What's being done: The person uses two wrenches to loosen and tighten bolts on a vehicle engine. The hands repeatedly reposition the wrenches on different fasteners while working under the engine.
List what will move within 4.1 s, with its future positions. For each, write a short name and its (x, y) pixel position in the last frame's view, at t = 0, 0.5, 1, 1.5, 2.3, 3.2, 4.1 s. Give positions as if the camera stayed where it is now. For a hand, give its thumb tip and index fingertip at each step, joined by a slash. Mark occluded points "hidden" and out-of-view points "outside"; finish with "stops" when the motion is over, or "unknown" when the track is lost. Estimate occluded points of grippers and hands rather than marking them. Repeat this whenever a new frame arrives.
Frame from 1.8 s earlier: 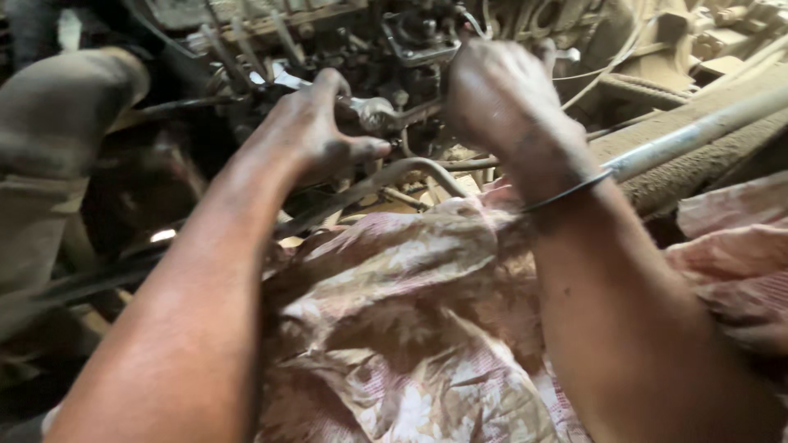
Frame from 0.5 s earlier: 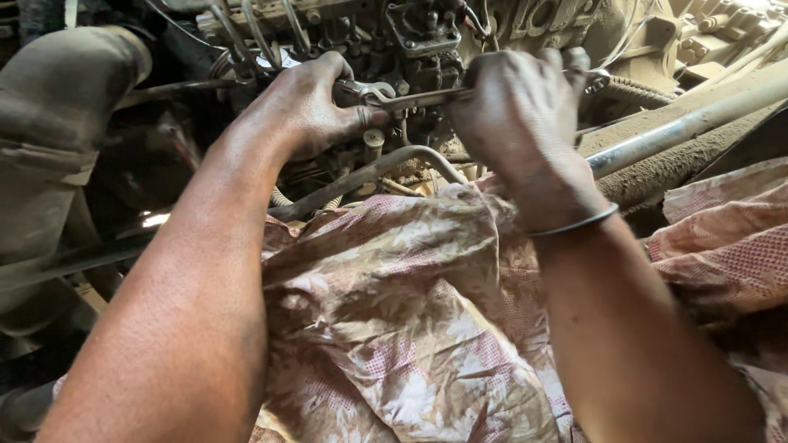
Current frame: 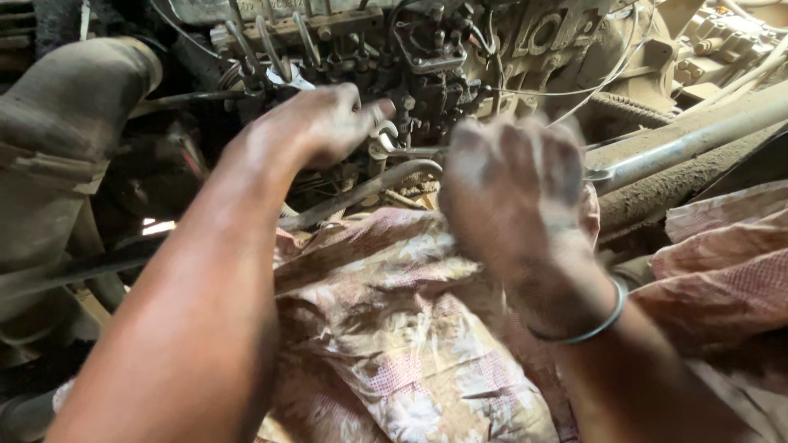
long offset ring wrench: (492, 160) (478, 111) (486, 121) (486, 129) (494, 150) (486, 158) (492, 144)
left hand: (385, 108)/(344, 103) (373, 88)/(349, 91) (374, 81)/(351, 86) (383, 89)/(365, 110) (380, 109)/(382, 137) (389, 139)/(371, 150) (389, 113)/(388, 128)
right hand: (492, 132)/(491, 119) (458, 120)/(473, 115) (441, 138)/(472, 128) (438, 132)/(464, 146) (482, 157)/(487, 176) (454, 163)/(464, 167) (468, 149)/(469, 148)

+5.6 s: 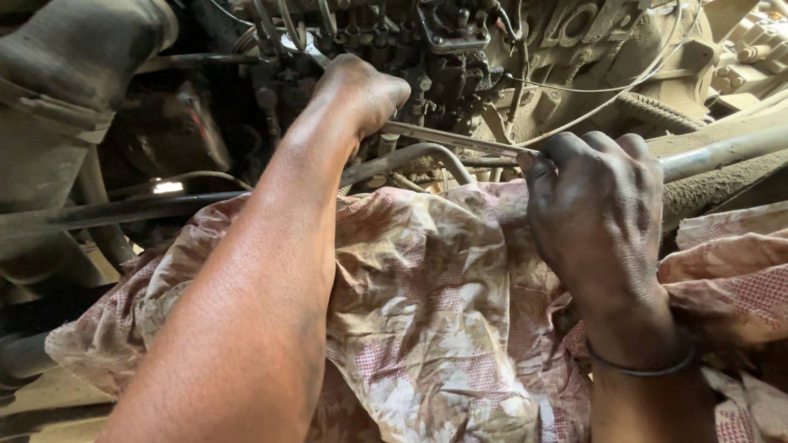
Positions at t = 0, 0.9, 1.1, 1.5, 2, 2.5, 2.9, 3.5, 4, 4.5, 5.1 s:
short silver open-end wrench: (337, 76) (334, 74) (336, 73) (336, 78) (330, 69) (331, 79) (329, 76) (327, 82) (309, 90) (330, 96) (322, 98)
long offset ring wrench: (507, 150) (494, 173) (494, 181) (492, 193) (478, 169) (477, 165) (475, 164) (458, 198) (401, 240) (440, 220) (490, 201)
left hand: (391, 100)/(379, 110) (390, 109)/(374, 117) (392, 112)/(373, 120) (388, 118)/(368, 127) (331, 64)/(357, 81) (346, 66)/(362, 79) (341, 63)/(356, 67) (355, 90)/(363, 88) (300, 85)/(311, 138) (325, 82)/(340, 108) (319, 95)/(338, 115)
right hand: (522, 144)/(534, 148) (522, 194)/(533, 202) (518, 207)/(529, 203) (521, 220)/(522, 198) (518, 190)/(505, 186) (498, 182)/(502, 177) (491, 179)/(459, 148) (454, 227)/(422, 154) (320, 268)/(302, 208) (438, 232)/(423, 216) (504, 210)/(491, 201)

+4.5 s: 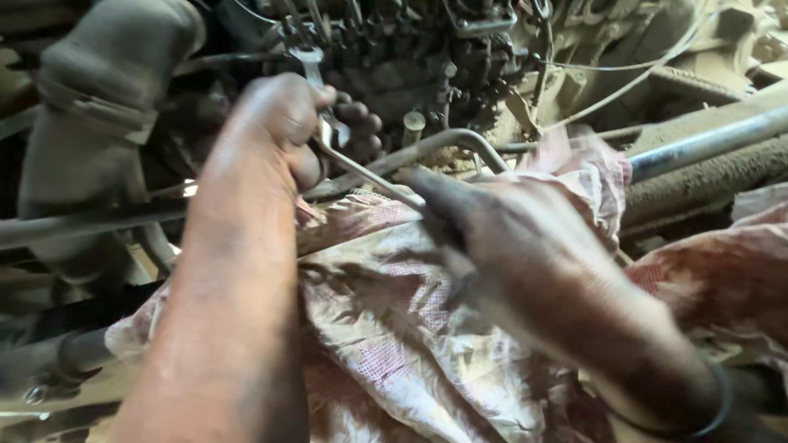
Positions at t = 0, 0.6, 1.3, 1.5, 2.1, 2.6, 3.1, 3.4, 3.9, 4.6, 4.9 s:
short silver open-end wrench: (320, 96) (314, 98) (326, 92) (324, 90) (313, 90) (314, 87) (315, 91) (310, 91) (309, 93) (305, 94) (302, 94)
long offset ring wrench: (433, 214) (485, 192) (486, 192) (481, 193) (472, 190) (451, 135) (459, 175) (453, 176) (433, 194) (408, 214) (399, 218)
left hand: (314, 82)/(331, 107) (311, 96)/(331, 114) (321, 83)/(338, 91) (318, 80)/(336, 86) (311, 78)/(327, 85) (310, 77)/(326, 82) (308, 77)/(325, 80) (303, 81)/(316, 78) (304, 83)/(317, 81) (304, 80)/(314, 83) (302, 84)/(312, 88)
right hand: (430, 227)/(417, 211) (499, 200)/(486, 191) (493, 210)/(480, 195) (492, 210)/(478, 198) (501, 199)/(474, 196) (489, 137)/(446, 114) (478, 182)/(449, 166) (471, 185)/(432, 172) (456, 221)/(390, 156) (417, 245)/(363, 171) (409, 250)/(355, 163)

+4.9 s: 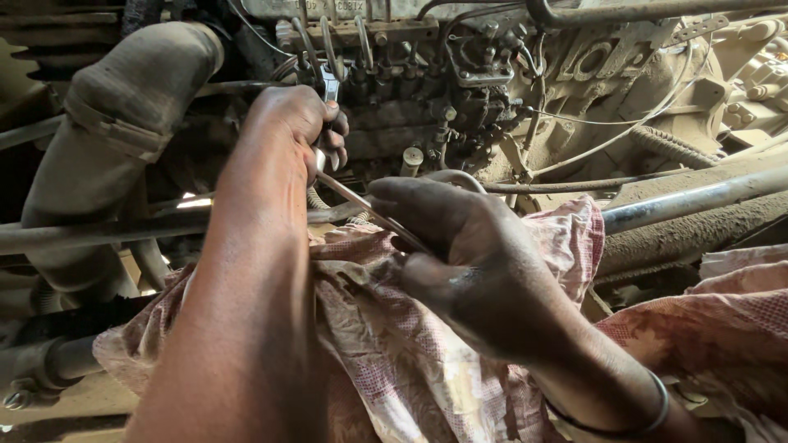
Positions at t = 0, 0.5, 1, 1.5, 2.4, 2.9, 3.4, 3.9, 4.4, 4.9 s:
short silver open-end wrench: (329, 116) (326, 116) (323, 114) (319, 115) (331, 118) (347, 121) (360, 119) (368, 111) (380, 90) (378, 80)
long offset ring wrench: (409, 237) (394, 246) (381, 251) (369, 259) (430, 228) (472, 213) (484, 199) (474, 213) (468, 220) (463, 224)
left hand: (329, 107)/(339, 112) (326, 108)/(338, 114) (322, 114)/(336, 130) (320, 104)/(331, 110) (338, 102)/(344, 112) (348, 108)/(351, 116) (351, 108)/(350, 115) (368, 97)/(363, 104) (376, 77)/(370, 84) (366, 70)/(374, 82)
right hand: (415, 267)/(376, 185) (401, 273)/(363, 188) (375, 277)/(350, 193) (360, 283)/(334, 189) (428, 216)/(405, 218) (483, 197)/(451, 184) (518, 200)/(482, 196) (477, 209)/(469, 209) (461, 215)/(458, 220) (451, 222)/(451, 223)

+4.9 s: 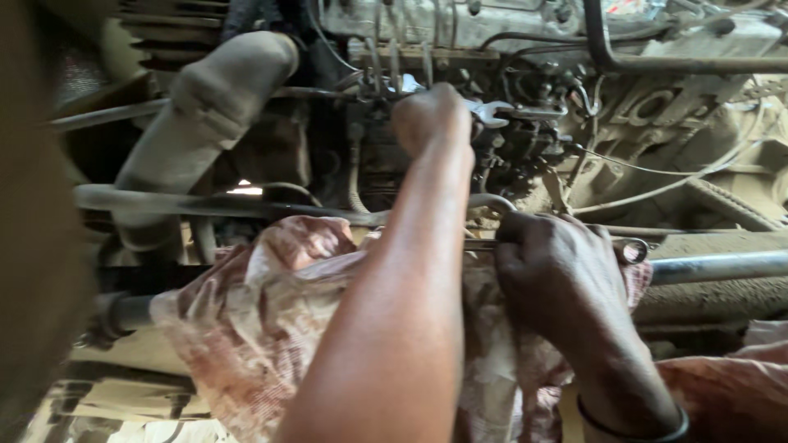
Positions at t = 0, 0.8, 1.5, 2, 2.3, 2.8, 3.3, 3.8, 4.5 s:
short silver open-end wrench: (451, 102) (461, 95) (453, 105) (458, 93) (454, 104) (453, 103) (455, 106) (438, 130) (355, 131)
left hand: (442, 92)/(446, 104) (450, 86)/(463, 98) (469, 108)/(487, 114) (466, 85)/(482, 90) (460, 96)/(481, 101) (453, 98)/(473, 101) (461, 109)/(479, 117) (457, 128)/(455, 138) (353, 150)/(341, 150)
right hand: (506, 243)/(505, 243) (508, 248)/(502, 249) (506, 247)/(505, 250) (505, 245)/(504, 253) (504, 245)/(501, 249) (507, 247)/(500, 250) (510, 246)/(496, 246) (504, 242)/(494, 245) (505, 237)/(491, 235)

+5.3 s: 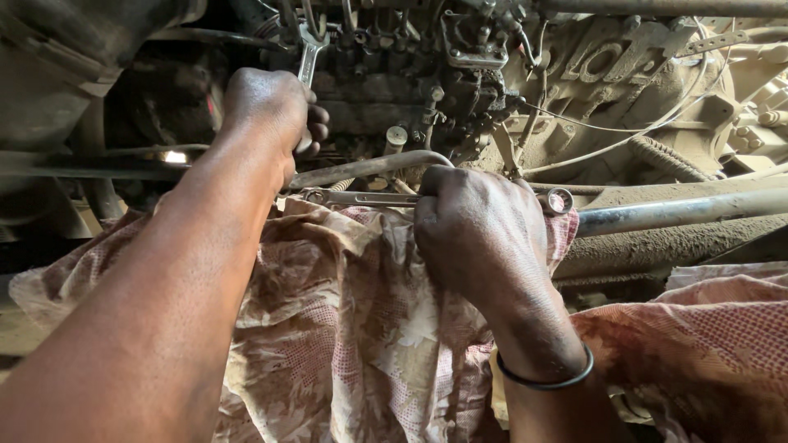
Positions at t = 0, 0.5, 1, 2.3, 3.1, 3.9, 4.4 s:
short silver open-end wrench: (304, 89) (277, 78) (249, 62) (349, 88) (350, 77) (313, 88) (306, 89)
left hand: (302, 93)/(316, 102) (292, 87)/(278, 88) (270, 64)/(258, 79) (343, 82)/(359, 88) (348, 66)/(363, 63) (317, 87)/(307, 95) (317, 81)/(300, 83)

